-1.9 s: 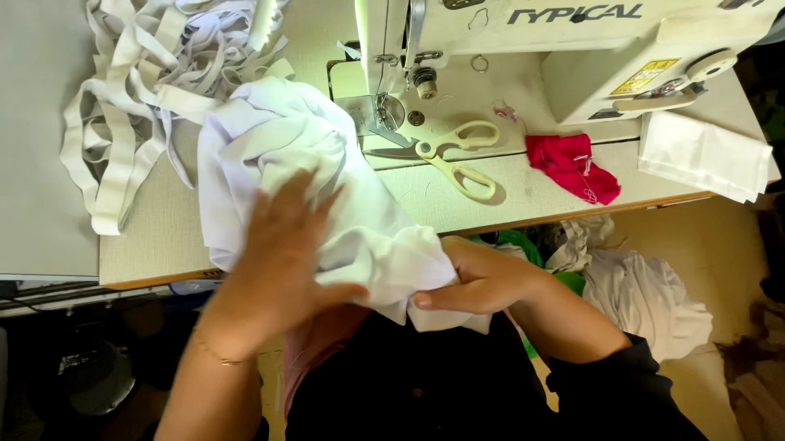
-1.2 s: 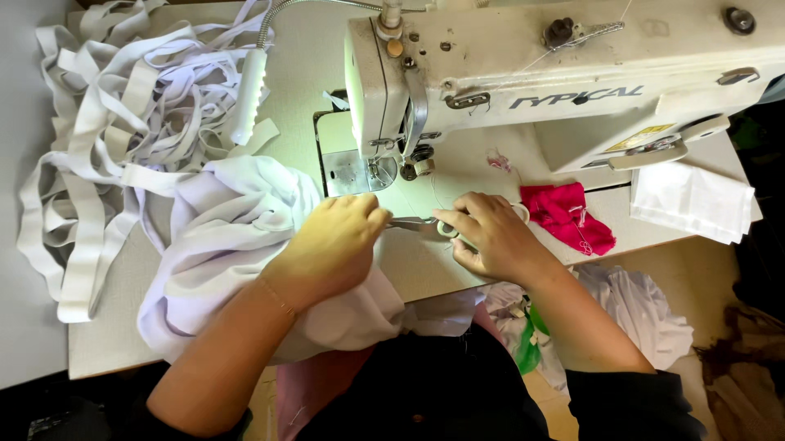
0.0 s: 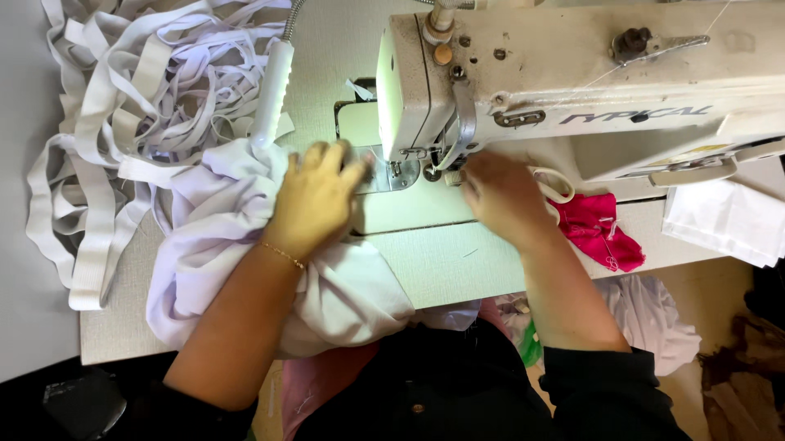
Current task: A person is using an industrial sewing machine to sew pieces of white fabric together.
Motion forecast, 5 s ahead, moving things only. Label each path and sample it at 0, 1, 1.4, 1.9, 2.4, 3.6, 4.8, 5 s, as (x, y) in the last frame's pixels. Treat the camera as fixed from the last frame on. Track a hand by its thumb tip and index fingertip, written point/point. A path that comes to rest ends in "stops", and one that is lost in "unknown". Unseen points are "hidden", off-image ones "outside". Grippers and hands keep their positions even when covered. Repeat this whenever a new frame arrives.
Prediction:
white fabric garment: (258, 251) (305, 251) (222, 190) (193, 191) (181, 220) (233, 209) (205, 231) (206, 223)
left hand: (353, 194)/(366, 165) (305, 320)/(279, 200) (126, 121)/(137, 137) (390, 275)/(394, 269) (376, 272)/(392, 298) (453, 305)/(438, 306) (385, 253)/(383, 274) (385, 239)/(369, 269)
right hand: (469, 179)/(464, 171) (501, 244)/(479, 198) (467, 237)/(464, 231) (430, 295)/(413, 231) (396, 336)/(400, 234) (460, 217)/(455, 205) (412, 292)/(409, 271) (391, 281)/(418, 265)

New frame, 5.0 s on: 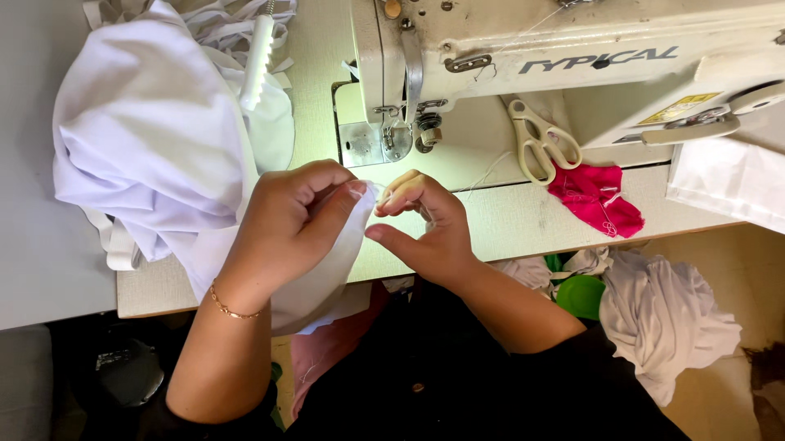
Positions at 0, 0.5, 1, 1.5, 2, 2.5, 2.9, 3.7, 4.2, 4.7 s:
white fabric garment: (196, 165) (189, 164) (198, 163) (200, 158) (202, 159) (202, 164) (202, 169) (220, 173) (219, 177) (226, 170)
left hand: (356, 187)/(342, 214) (338, 183)/(366, 191) (359, 240)/(360, 247) (404, 196)/(416, 186) (394, 220)/(420, 211) (395, 226)/(406, 221) (369, 222)/(375, 220) (325, 171)/(324, 165) (357, 163)/(363, 148) (344, 154)/(345, 158)
right hand: (368, 231)/(391, 215) (381, 219)/(381, 210) (388, 242)/(390, 242) (410, 236)/(417, 238) (414, 222)/(421, 224) (409, 222)/(418, 228) (434, 212)/(434, 221) (420, 238)/(427, 233) (421, 212)/(427, 212) (437, 214)/(419, 204)

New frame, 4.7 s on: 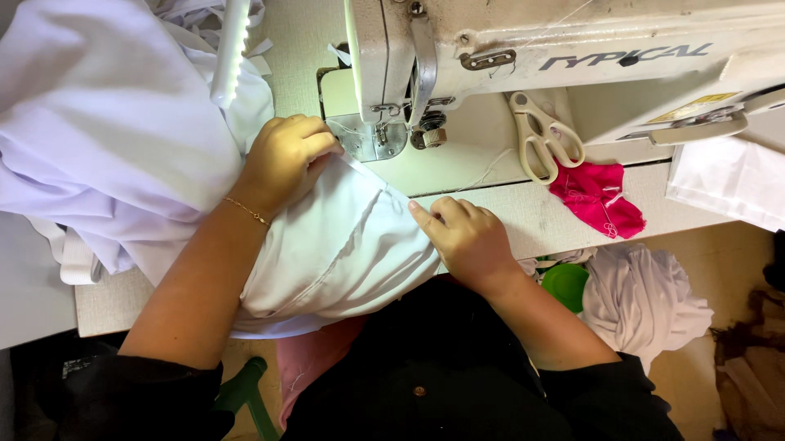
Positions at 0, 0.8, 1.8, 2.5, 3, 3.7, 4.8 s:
left hand: (330, 150)/(332, 154) (359, 173)/(357, 162) (365, 171)/(359, 173) (351, 164)/(352, 161) (345, 160)/(336, 168) (350, 140)/(350, 153) (373, 196)/(364, 129)
right hand: (432, 217)/(413, 206) (418, 206)/(422, 208) (407, 196)/(407, 183) (429, 201)/(412, 191) (436, 206)/(411, 194) (440, 206)/(414, 195) (410, 217)/(396, 206)

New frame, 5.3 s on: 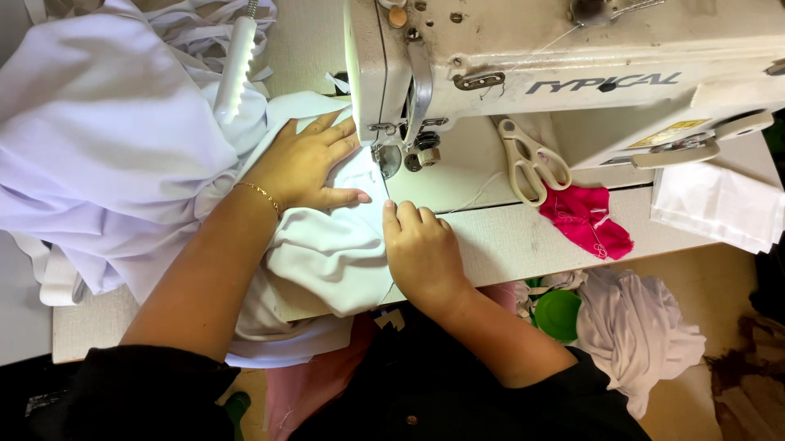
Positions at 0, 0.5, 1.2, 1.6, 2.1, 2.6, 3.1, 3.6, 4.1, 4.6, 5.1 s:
white fabric garment: (196, 184) (197, 181) (192, 178) (195, 177) (185, 179) (193, 188) (205, 215) (219, 219) (184, 289) (195, 243) (199, 249)
left hand: (362, 195)/(366, 138) (363, 194)/(367, 135) (385, 186)/(372, 122) (385, 180)/(371, 117) (380, 177)/(363, 117) (252, 220)/(252, 194) (65, 104)/(76, 79) (225, 242)/(253, 208) (359, 365)/(333, 365) (402, 383)/(407, 370) (380, 362)/(374, 359)
right hand: (399, 225)/(389, 207) (395, 217)/(386, 199) (396, 225)/(383, 197) (397, 221)/(384, 192) (390, 211)/(388, 201) (378, 228)/(375, 224) (396, 295)/(368, 266) (429, 273)/(392, 270) outside (432, 337)/(405, 310) (413, 339)/(408, 335)

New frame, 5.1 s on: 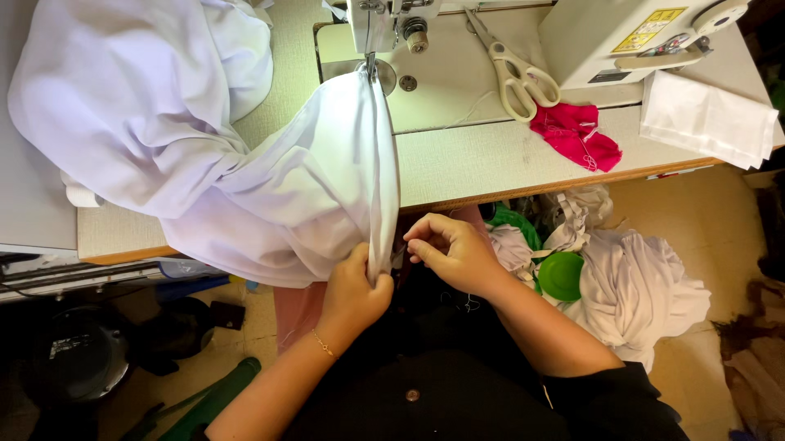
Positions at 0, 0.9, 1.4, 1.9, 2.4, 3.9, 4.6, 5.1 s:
white fabric garment: (208, 153) (214, 161) (219, 163) (226, 160) (223, 155) (235, 159) (228, 146) (208, 120)
left hand: (381, 272)/(375, 270) (387, 306)/(406, 289) (409, 317)/(424, 319) (412, 157)/(415, 133) (378, 172)/(389, 165) (412, 293)/(412, 251) (405, 276)/(405, 270) (400, 239)/(403, 185)
right hand: (411, 243)/(407, 241) (432, 255)/(418, 235) (407, 278)/(425, 277) (441, 265)/(448, 265) (431, 273)/(426, 253) (421, 278)/(416, 273) (406, 236)/(391, 226) (409, 243)/(393, 231)

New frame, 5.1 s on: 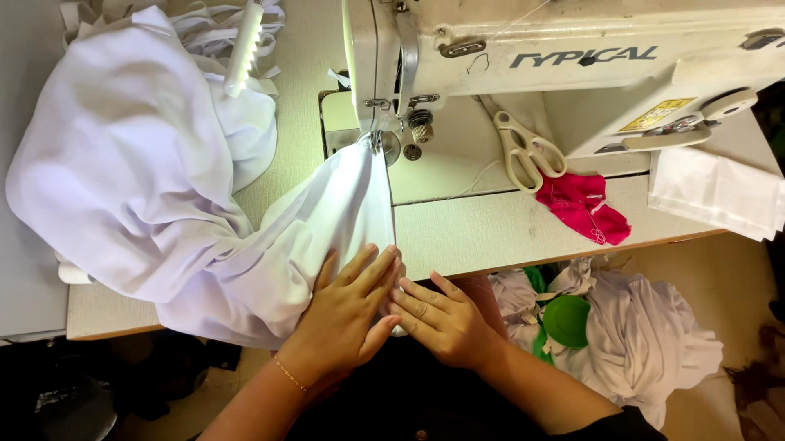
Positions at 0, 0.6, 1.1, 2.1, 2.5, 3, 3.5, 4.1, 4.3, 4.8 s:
white fabric garment: (202, 202) (207, 195) (205, 194) (201, 202) (210, 189) (227, 212) (226, 233) (210, 227) (215, 216) (221, 226)
left hand: (397, 318)/(400, 262) (392, 278)/(394, 230) (384, 249)/(389, 207) (358, 230)/(357, 198) (274, 242)/(286, 227) (277, 295)/(269, 202) (218, 229)/(232, 146) (360, 297)/(359, 284) (380, 356)/(390, 351) (408, 383)/(424, 386)
right hand: (406, 323)/(390, 309) (395, 283)/(386, 270) (393, 259)/(381, 248) (411, 211)/(405, 176) (427, 186)/(419, 180) (425, 339)/(399, 296) (377, 355)/(399, 365) (339, 416)/(332, 415) (424, 319)/(402, 304) (413, 327)/(426, 322)

